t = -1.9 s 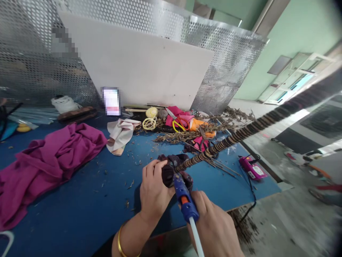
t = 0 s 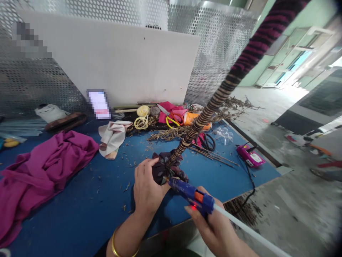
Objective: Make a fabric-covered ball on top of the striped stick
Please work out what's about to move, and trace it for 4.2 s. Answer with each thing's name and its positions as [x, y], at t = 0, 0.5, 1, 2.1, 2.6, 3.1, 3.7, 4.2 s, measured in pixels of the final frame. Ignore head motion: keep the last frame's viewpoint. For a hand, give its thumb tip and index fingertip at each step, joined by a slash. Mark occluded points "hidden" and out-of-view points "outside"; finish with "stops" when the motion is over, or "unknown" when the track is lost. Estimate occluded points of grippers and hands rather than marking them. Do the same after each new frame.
blue hot glue gun: [194, 196] [241, 157] [229, 131] [231, 137] stops
striped stick with camouflage fabric ball: [214, 106] [194, 102] [195, 99] [211, 100] [213, 97] [22, 189] [62, 221] [168, 150]
left hand: [171, 175]/[158, 160] [172, 173]/[157, 159] [170, 173]/[156, 159] [172, 177]/[157, 159] [162, 172]/[153, 159] [146, 181]/[145, 164] [168, 183]/[168, 160] [144, 179]/[152, 172]
right hand: [191, 205]/[189, 205] [235, 158]/[225, 160] [225, 134]/[229, 134] [169, 179]/[169, 160] [166, 185]/[168, 159] [188, 150]/[171, 151] [180, 168]/[178, 150] [196, 150]/[207, 116]

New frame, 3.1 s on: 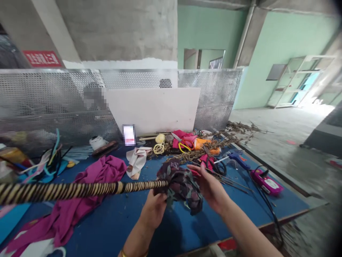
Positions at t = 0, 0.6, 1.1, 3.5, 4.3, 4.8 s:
striped stick with camouflage fabric ball: [102, 188] [117, 215] [183, 167] [177, 203] [183, 210] [180, 199]
left hand: [168, 193]/[166, 180] [184, 196]/[183, 178] [169, 184]/[174, 181] [178, 161]/[167, 177] [177, 170]/[176, 183] [172, 173]/[179, 168]
right hand: [198, 169]/[185, 170] [193, 184]/[191, 170] [202, 167]/[207, 144] [173, 201]/[177, 209] [177, 203]/[180, 218] [184, 203]/[179, 215]

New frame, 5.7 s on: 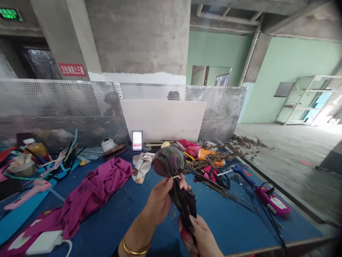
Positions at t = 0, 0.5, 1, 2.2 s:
striped stick with camouflage fabric ball: [184, 203] [186, 204] [184, 202] [172, 201]
left hand: [174, 178]/[181, 184] [182, 181]/[185, 182] [173, 177]/[177, 175] [159, 163]/[161, 163]
right hand: [186, 214]/[179, 231] [187, 211]/[181, 228] [186, 216]/[183, 235] [191, 230]/[180, 245]

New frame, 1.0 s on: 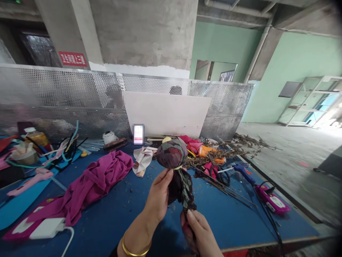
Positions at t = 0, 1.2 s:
striped stick with camouflage fabric ball: [185, 196] [173, 195]
left hand: [175, 172]/[180, 170] [161, 157]/[163, 157]
right hand: [187, 211]/[183, 227] [191, 224]/[180, 237]

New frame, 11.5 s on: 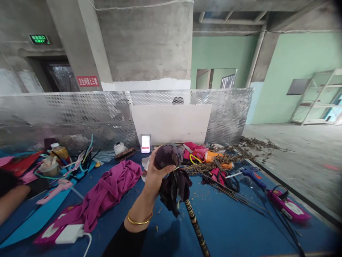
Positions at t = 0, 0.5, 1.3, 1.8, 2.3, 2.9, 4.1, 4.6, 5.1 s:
striped stick with camouflage fabric ball: [184, 196] [167, 183] [161, 184] [165, 185] [165, 185] [166, 187] [167, 190] [166, 187] [168, 191]
left hand: [177, 166]/[164, 148] [158, 146]/[156, 144] [162, 162]/[161, 159] [164, 162]/[166, 161] [165, 162]/[166, 160] [166, 162]/[167, 163] [165, 161]/[169, 162] [165, 163]/[168, 162] [170, 163]/[170, 164]

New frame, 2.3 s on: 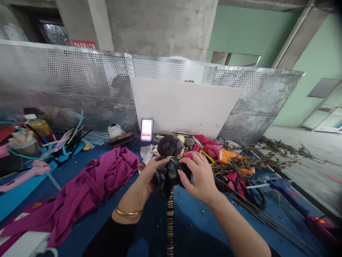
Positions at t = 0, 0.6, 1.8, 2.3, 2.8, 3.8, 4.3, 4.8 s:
striped stick with camouflage fabric ball: [170, 194] [171, 197] [172, 200] [172, 198] [174, 204] [170, 200] [171, 203] [172, 207]
left hand: [172, 159]/[173, 157] [173, 160]/[174, 162] [172, 158]/[177, 160] [172, 160]/[175, 159] [180, 163]/[179, 164] [174, 159]/[177, 163] [174, 161]/[174, 164] [177, 161]/[176, 163]
right hand: [182, 171]/[179, 165] [180, 169]/[179, 173] [177, 176]/[176, 180] [187, 172]/[180, 164] [178, 181]/[177, 183] [181, 167]/[185, 169] [175, 174]/[176, 183] [172, 181]/[173, 187]

